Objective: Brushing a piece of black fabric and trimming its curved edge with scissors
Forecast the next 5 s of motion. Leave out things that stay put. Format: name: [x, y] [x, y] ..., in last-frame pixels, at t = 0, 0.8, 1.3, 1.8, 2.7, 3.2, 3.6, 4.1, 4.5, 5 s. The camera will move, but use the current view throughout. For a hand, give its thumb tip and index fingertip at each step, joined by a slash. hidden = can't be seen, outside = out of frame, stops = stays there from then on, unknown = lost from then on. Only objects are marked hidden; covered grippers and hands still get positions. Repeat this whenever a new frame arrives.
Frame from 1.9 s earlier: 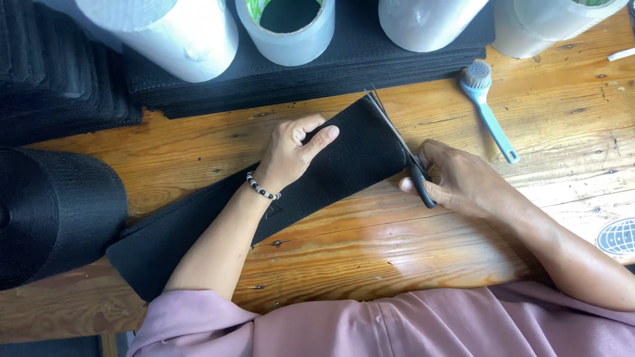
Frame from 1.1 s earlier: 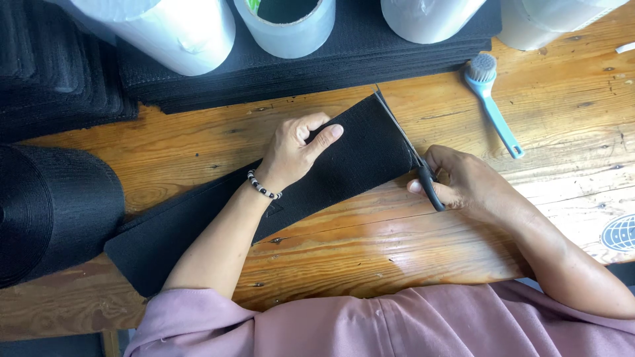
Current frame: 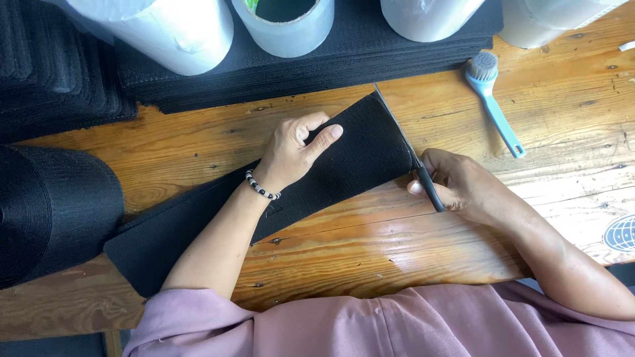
left hand: [339, 125]/[328, 142] [343, 127]/[331, 141] [341, 129]/[329, 143] [346, 132]/[331, 145] [348, 130]/[330, 147] [349, 130]/[329, 150] [348, 133]/[329, 151] stops

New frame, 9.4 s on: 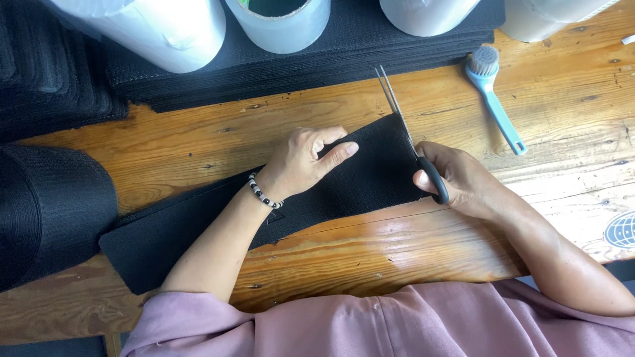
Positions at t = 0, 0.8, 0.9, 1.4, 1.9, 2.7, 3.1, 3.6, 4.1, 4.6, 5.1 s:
long black fabric strip: [299, 208] [298, 208] [298, 209] [300, 210] [303, 212] [295, 206] [284, 200] stops
black-handled scissors: [412, 141] [411, 139] [411, 138] [421, 119] [425, 122] [437, 112] [422, 145] [424, 156] [427, 162] stops
left hand: [354, 143]/[333, 159] [355, 142]/[332, 158] [355, 142]/[332, 158] [359, 142]/[337, 156] [358, 143]/[346, 144] [345, 131]/[334, 129] [326, 114]/[314, 131] [319, 117]/[316, 123] [320, 117]/[315, 124] [319, 116]/[318, 119] [321, 117]/[312, 127]
right hand: [409, 174]/[424, 179] [409, 173]/[424, 178] [408, 172]/[423, 177] [417, 160]/[429, 166] [411, 163]/[425, 164] [416, 153]/[428, 155] [414, 183]/[431, 181] [424, 199]/[434, 194] [434, 204]/[433, 194] stops

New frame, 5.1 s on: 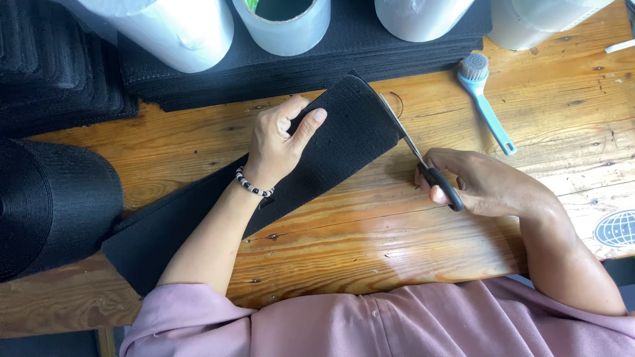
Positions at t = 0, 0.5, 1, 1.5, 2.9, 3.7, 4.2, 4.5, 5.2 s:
black-handled scissors: [420, 157] [420, 158] [420, 157] [422, 156] [421, 157] [421, 158] [419, 156] [417, 153] [407, 141]
left hand: [321, 113]/[312, 123] [319, 111]/[306, 124] [322, 112]/[310, 125] [320, 112]/[308, 125] [322, 115]/[311, 125] [326, 119]/[316, 126] [324, 118]/[316, 125] [322, 116]/[316, 124] [320, 99]/[316, 112]
right hand: [426, 195]/[426, 190] [431, 198]/[426, 192] [428, 197]/[429, 193] [432, 193]/[430, 190] [430, 192]/[427, 191] [437, 197]/[424, 191] [433, 195]/[423, 189] [427, 191]/[424, 191] [417, 173]/[400, 177]

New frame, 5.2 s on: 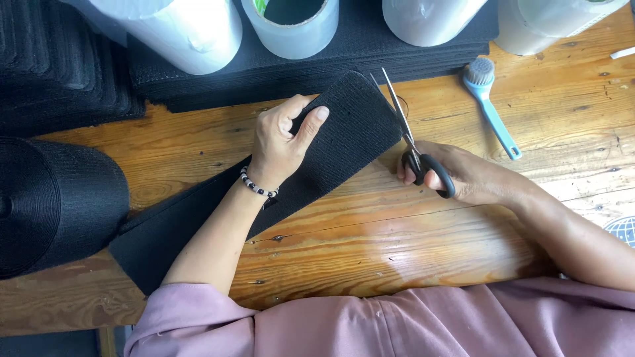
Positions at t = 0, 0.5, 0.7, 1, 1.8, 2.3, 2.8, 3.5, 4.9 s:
right hand: [422, 176]/[404, 180] [412, 171]/[402, 173] [413, 174]/[406, 172] [412, 174]/[407, 172] [413, 173]/[408, 171] [409, 173]/[408, 170] [411, 172]/[409, 171] [402, 168]/[413, 169] [402, 164]/[409, 166]

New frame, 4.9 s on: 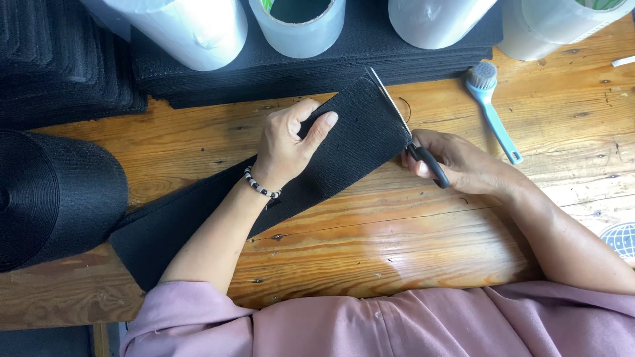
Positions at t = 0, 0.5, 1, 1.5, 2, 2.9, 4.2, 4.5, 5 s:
left hand: [335, 111]/[322, 126] [334, 111]/[319, 126] [334, 110]/[320, 125] [336, 115]/[322, 130] [335, 114]/[322, 128] [341, 119]/[328, 130] [340, 122]/[328, 136] stops

